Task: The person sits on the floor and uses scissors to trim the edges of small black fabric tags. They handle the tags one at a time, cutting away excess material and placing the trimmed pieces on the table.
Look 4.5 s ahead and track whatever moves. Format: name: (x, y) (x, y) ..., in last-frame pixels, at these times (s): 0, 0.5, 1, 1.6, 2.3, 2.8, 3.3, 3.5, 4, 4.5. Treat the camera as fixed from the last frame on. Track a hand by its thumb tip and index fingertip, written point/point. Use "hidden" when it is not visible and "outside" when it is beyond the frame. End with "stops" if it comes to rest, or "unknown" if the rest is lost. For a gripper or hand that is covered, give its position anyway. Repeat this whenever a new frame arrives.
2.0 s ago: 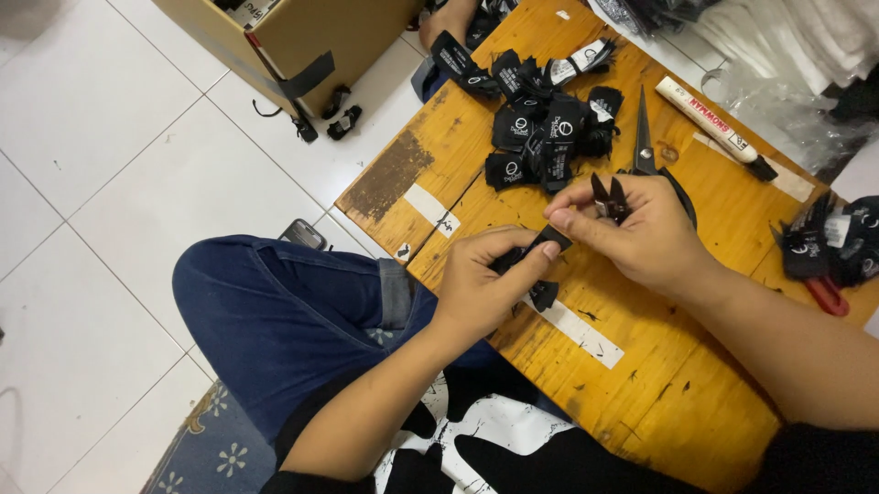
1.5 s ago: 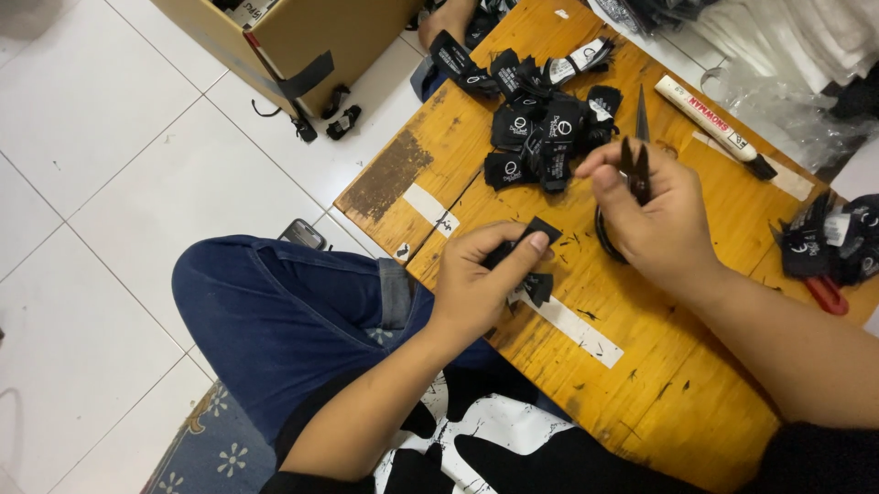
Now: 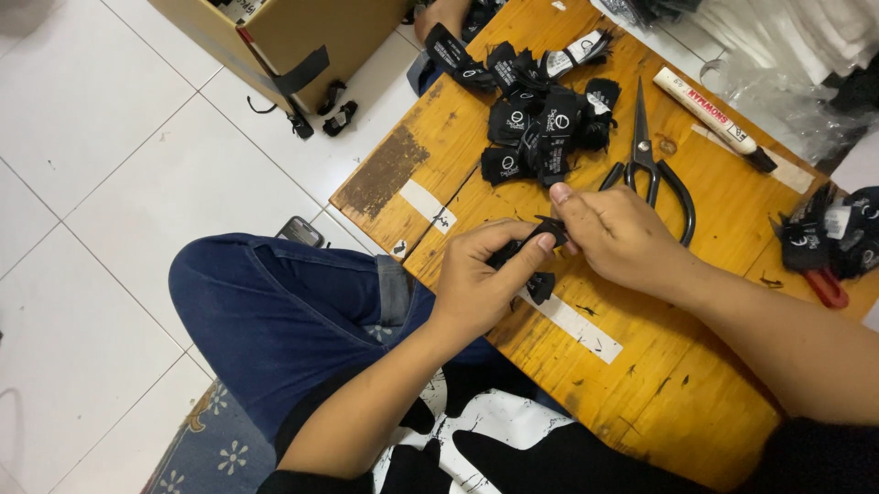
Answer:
bundle of black fabric tags: (529, 258) (508, 244) (518, 256) (519, 259) (505, 254) (505, 251) (507, 251) (517, 254) (519, 250) (525, 252)
small black thread snips: (569, 232) (559, 221) (562, 237) (560, 229) (555, 227) (559, 220) (562, 211) (594, 204) (602, 193) (618, 170)
left hand: (556, 234)/(564, 237) (518, 214)/(526, 217) (539, 233)/(540, 237) (539, 237)/(543, 238) (522, 225)/(526, 229) (519, 224)/(523, 227) (523, 222)/(529, 225) (535, 227)/(539, 224) (530, 223)/(540, 216) (531, 222)/(543, 224)
right hand: (556, 179)/(570, 253) (567, 190)/(559, 247) (555, 212)/(556, 259) (552, 202)/(570, 254) (551, 211)/(565, 253) (558, 201)/(571, 251) (569, 191)/(564, 241) (535, 237)/(539, 204) (545, 218)/(542, 202) (579, 173)/(565, 181)

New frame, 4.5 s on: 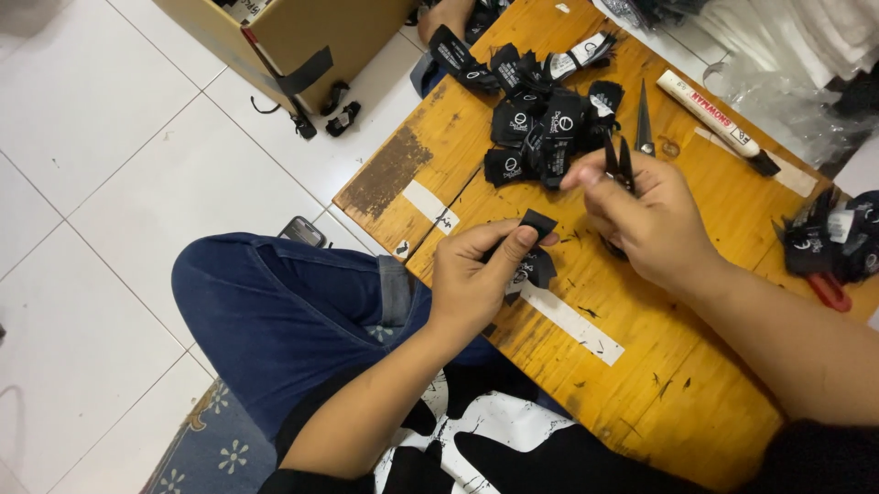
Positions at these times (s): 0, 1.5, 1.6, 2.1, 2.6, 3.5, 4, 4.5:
bundle of black fabric tags: (527, 252) (512, 253) (512, 253) (521, 249) (518, 254) (539, 255) (532, 257) (536, 268)
small black thread snips: (621, 172) (556, 229) (556, 229) (581, 202) (595, 236) (604, 201) (615, 179) (584, 222)
left hand: (534, 223)/(546, 224) (533, 217)/(532, 223) (534, 216)/(532, 222) (533, 219)/(541, 210) (502, 231)/(495, 169) (560, 248)/(557, 208) (549, 235)/(557, 231) (545, 265)/(497, 175)
right hand: (582, 174)/(568, 182) (558, 202)/(573, 262) (557, 202)/(574, 264) (585, 187)/(549, 226) (538, 256)/(541, 243) (553, 230)/(550, 220) (560, 209)/(559, 198) (528, 263)/(518, 230)

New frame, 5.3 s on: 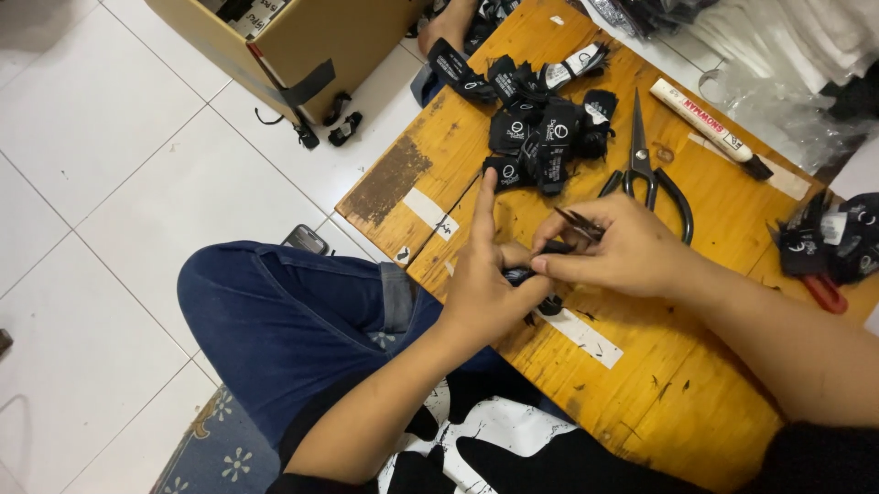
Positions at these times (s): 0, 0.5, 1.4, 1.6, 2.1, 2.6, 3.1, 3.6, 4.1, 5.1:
bundle of black fabric tags: (536, 274) (536, 271) (536, 271) (536, 266) (528, 259) (525, 258) (514, 255) stops
small black thread snips: (584, 228) (635, 162) (602, 199) (616, 184) (616, 182) (607, 197) (618, 184) (552, 230) (550, 225) (564, 225)
left hand: (543, 271)/(487, 175) (549, 263)/(491, 173) (552, 267)/(494, 176) (561, 264)/(531, 191) (559, 253)/(549, 225) (549, 242)/(546, 229) (518, 224)/(528, 218) (509, 217)/(519, 211) (518, 221)/(525, 216) (526, 226)/(526, 219)
right hand: (538, 265)/(534, 242) (604, 147)/(582, 196) (537, 232)/(531, 224) (557, 199)/(551, 201) (552, 203)/(549, 193) (542, 220)/(541, 212) (559, 196)/(557, 193) (552, 205)/(537, 258) (553, 200)/(551, 257) (572, 187)/(545, 246)

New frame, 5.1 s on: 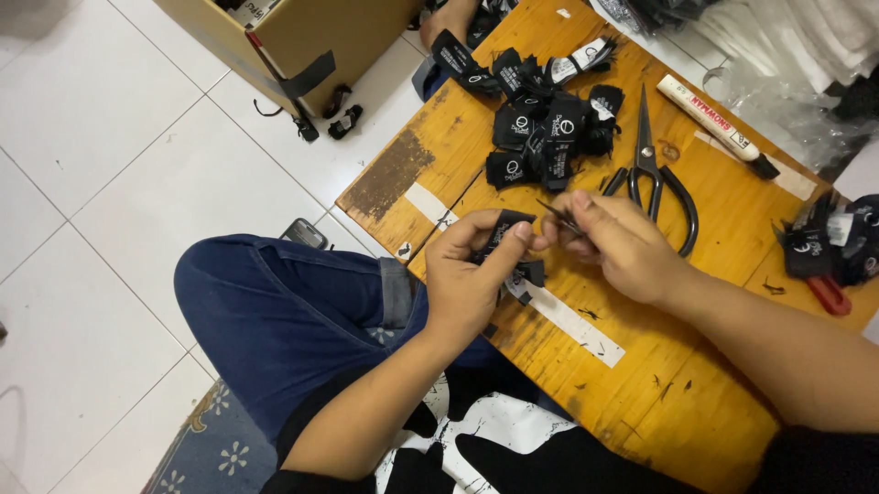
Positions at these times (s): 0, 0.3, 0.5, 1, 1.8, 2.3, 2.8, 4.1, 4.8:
bundle of black fabric tags: (511, 254) (514, 259) (514, 260) (518, 265) (520, 263) (520, 265) (521, 265) stops
left hand: (530, 222)/(531, 216) (534, 225)/(531, 207) (533, 224)/(532, 209) (539, 228)/(538, 224) (543, 227)/(543, 220) (545, 227)/(544, 222) (547, 230)/(545, 221) (549, 230)/(548, 225) (552, 234)/(546, 226)
right hand: (578, 184)/(549, 243) (564, 192)/(562, 246) (564, 190)/(563, 245) (561, 193)/(572, 255) (557, 193)/(578, 256) (561, 192)/(580, 257) (560, 197)/(585, 259) (554, 201)/(578, 262) (556, 204)/(571, 263)

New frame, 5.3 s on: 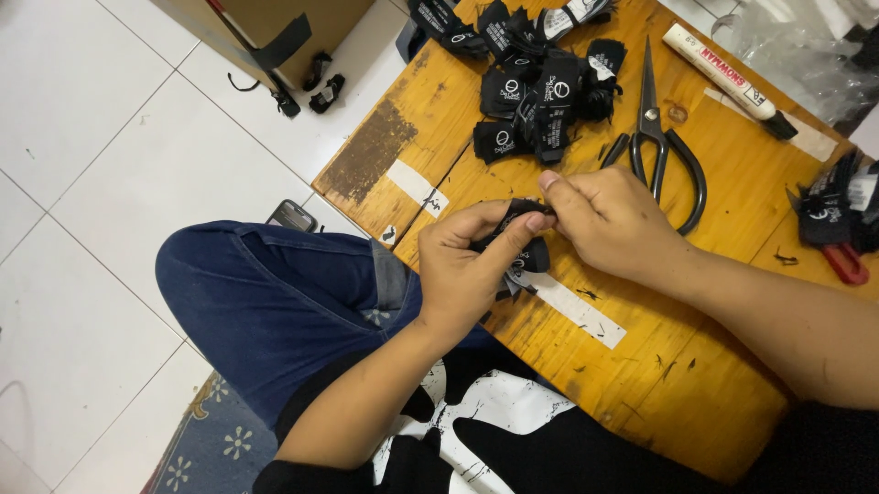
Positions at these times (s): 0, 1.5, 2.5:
bundle of black fabric tags: (518, 248) (518, 247) (487, 224)
small black thread snips: (554, 210) (551, 211) (585, 204)
left hand: (544, 214)/(538, 204) (545, 213)/(539, 204) (408, 190)/(499, 159)
right hand: (550, 175)/(566, 241) (548, 178)/(577, 242) (526, 230)/(528, 220)

